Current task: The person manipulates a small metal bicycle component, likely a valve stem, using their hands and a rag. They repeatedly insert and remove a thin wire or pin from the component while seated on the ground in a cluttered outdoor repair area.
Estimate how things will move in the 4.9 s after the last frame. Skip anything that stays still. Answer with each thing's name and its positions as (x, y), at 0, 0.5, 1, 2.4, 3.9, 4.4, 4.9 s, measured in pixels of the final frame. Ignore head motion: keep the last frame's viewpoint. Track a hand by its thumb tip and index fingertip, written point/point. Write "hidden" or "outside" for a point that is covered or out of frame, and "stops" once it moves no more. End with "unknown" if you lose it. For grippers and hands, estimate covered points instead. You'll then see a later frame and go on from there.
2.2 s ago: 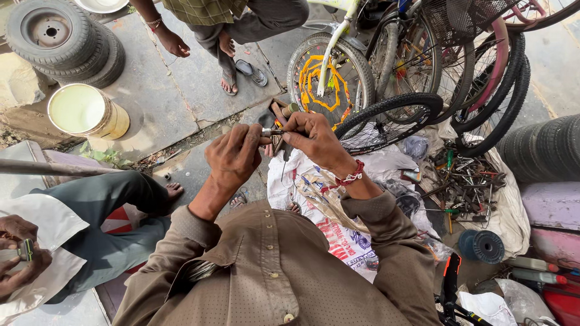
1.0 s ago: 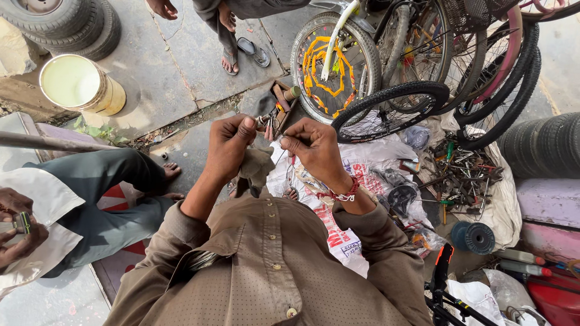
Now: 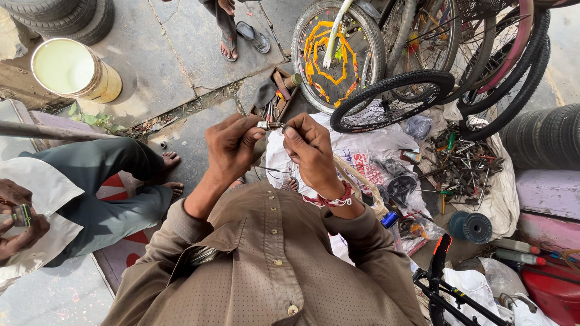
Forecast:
small metal spark plug: (268, 125) (267, 127) (266, 127) (267, 141) (257, 137) (259, 147) (270, 144)
dirty olive rag: (258, 149) (253, 144) (203, 127) (250, 169) (213, 129) (249, 174) (261, 175)
thin black cable wire: (270, 168) (278, 158) (271, 156) (294, 117) (268, 161) (276, 134) (285, 140)
left hand: (266, 128)/(261, 118) (265, 129)/(262, 117) (263, 130)/(259, 120) (258, 135)/(257, 144) (256, 140)/(250, 131) (250, 145)/(252, 149) (260, 141)/(270, 154)
right hand: (288, 129)/(287, 134) (286, 136)/(284, 135) (282, 137)/(282, 140) (293, 144)/(284, 136) (272, 141)/(272, 142) (287, 129)/(290, 132) (297, 141)/(294, 141)

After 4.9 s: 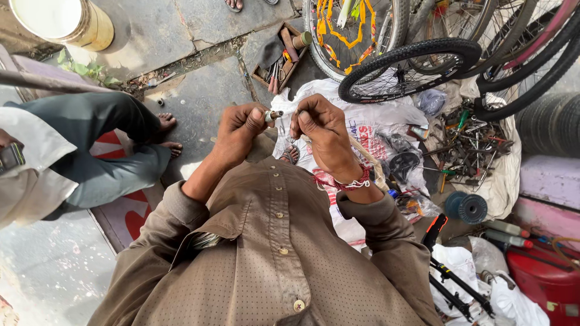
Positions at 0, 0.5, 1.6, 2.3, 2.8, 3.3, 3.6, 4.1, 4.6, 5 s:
small metal spark plug: (272, 115) (253, 114) (224, 99) (225, 111) (224, 115) (225, 120) (223, 121) (223, 116) stops
dirty olive rag: (260, 148) (261, 158) (263, 119) (268, 126) (267, 126) stops
thin black cable wire: (288, 112) (279, 117) (269, 126) (279, 142) (277, 141) (275, 139) (272, 139) stops
left hand: (261, 111)/(271, 125) (242, 115)/(256, 124) (233, 91)/(230, 92) (228, 108)/(225, 112) (224, 108)/(222, 113) (225, 114)/(222, 116) (226, 116)/(223, 119) (224, 113)/(223, 118) (228, 117)/(233, 115) (229, 112)/(226, 114)
right hand: (301, 114)/(298, 114) (296, 113)/(301, 109) (250, 113)/(248, 112) (267, 129)/(266, 128) (265, 129)/(266, 129) (260, 128)/(265, 129) (259, 128)/(261, 128) (255, 125)/(256, 126) (261, 115)/(259, 113) (262, 120)/(261, 119)

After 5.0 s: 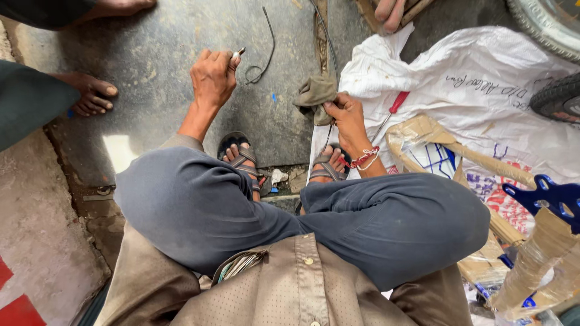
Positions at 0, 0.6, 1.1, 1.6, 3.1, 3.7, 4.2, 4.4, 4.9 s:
small metal spark plug: (237, 55) (221, 51) (279, 76) (293, 106) (279, 81) (273, 86) (269, 82) (255, 76) (278, 91)
dirty olive rag: (316, 96) (313, 104) (343, 76) (300, 128) (328, 91) (335, 74) stops
thin black cable wire: (327, 138) (328, 140) (333, 130) (333, 130) (333, 130) (308, 175) (309, 168) (312, 135) (309, 151)
left hand: (243, 45)/(236, 50) (225, 39)/(226, 55) (280, 67)/(286, 81) (283, 107)/(287, 103) (275, 81)/(284, 89) (267, 79)/(280, 85) (265, 73)/(277, 75) (253, 65)/(258, 63) (300, 94)/(296, 94)
right hand: (316, 91)/(313, 88) (317, 115)/(317, 105) (357, 48)/(357, 36) (288, 70)/(287, 75) (342, 69)/(358, 55) (276, 162)/(284, 155) (282, 139)/(278, 135) (303, 100)/(297, 86) (288, 110)/(286, 92)

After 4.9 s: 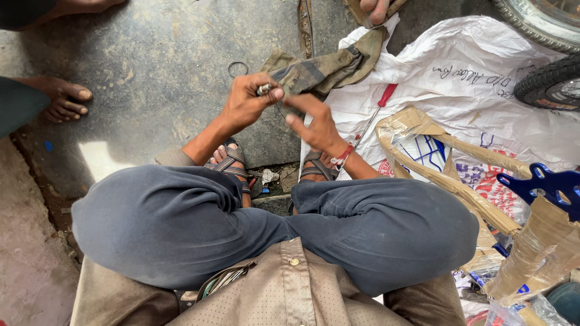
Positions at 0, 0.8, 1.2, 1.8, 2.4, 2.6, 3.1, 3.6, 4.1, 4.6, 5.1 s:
small metal spark plug: (265, 89) (268, 81) (271, 90) (272, 89) (276, 92) (277, 96) (276, 98) (280, 104) (281, 105) (283, 108) (284, 112)
thin black cable wire: (301, 149) (313, 121) (305, 136) (304, 136) (306, 137) (306, 139) (306, 141) (305, 149) (304, 151) (306, 145) (305, 157)
left hand: (288, 91)/(283, 91) (273, 86)/(279, 72) (282, 97)/(281, 84) (280, 97)/(282, 86) (279, 92)/(288, 88) (279, 99)/(287, 94) (279, 104)/(279, 92) (280, 104)/(283, 96) (284, 109)/(282, 101) (283, 112)/(280, 101) (281, 105)/(279, 114)
right hand: (276, 108)/(274, 90) (329, 79)/(327, 70) (295, 89)/(295, 88) (293, 99)/(296, 88) (300, 92)/(300, 91) (297, 99)/(294, 99) (299, 106)/(297, 106) (299, 110)/(299, 110) (299, 107)/(300, 110) (293, 102)/(293, 107) (297, 108)/(300, 111)

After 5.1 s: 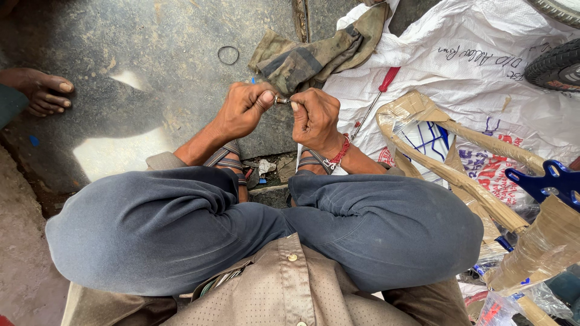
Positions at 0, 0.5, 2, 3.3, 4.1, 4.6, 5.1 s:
small metal spark plug: (279, 100) (279, 92) (279, 92) (276, 94) (278, 98) (279, 95) (254, 75)
thin black cable wire: (300, 149) (300, 144) (301, 145) (300, 143) (300, 147) (301, 144) (301, 112)
left hand: (275, 93)/(274, 102) (277, 91)/(273, 91) (278, 91)/(272, 91) (277, 96)/(272, 90) (276, 89)/(269, 99) (274, 92)/(270, 94) (249, 61)/(256, 90)
right hand: (292, 96)/(295, 99) (291, 86)/(293, 92) (289, 86)/(291, 94) (284, 96)/(289, 101) (286, 95)/(290, 98) (284, 92)/(288, 96) (309, 74)/(309, 79)

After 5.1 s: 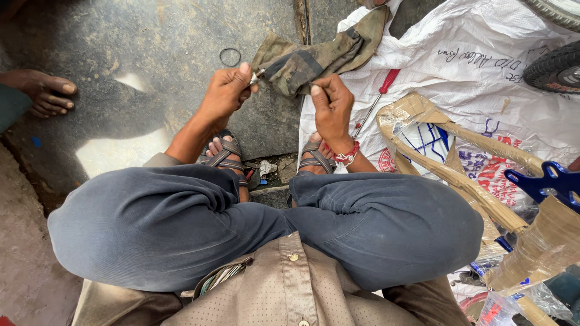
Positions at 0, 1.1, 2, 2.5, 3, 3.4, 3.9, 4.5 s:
small metal spark plug: (256, 77) (201, 35) (202, 61) (197, 66) (238, 58) (265, 86) (266, 87) (264, 80)
dirty olive rag: (320, 54) (320, 54) (320, 54) (320, 54) (310, 57) (280, 66) (280, 70) (298, 70)
thin black cable wire: (303, 113) (299, 146) (299, 145) hidden hidden hidden hidden hidden
left hand: (251, 63)/(258, 91) (207, 28)/(201, 21) (202, 48)/(196, 46) (196, 56)/(191, 54) (230, 52)/(239, 58) (261, 76)/(261, 82) (261, 77)/(264, 81) (254, 69)/(259, 75)
right hand: (310, 76)/(310, 81) (287, 108)/(288, 103) (283, 112)/(291, 82) (353, 59)/(371, 44) (340, 67)/(339, 45) (272, 77)/(273, 81) (274, 78)/(269, 75) (290, 78)/(283, 81)

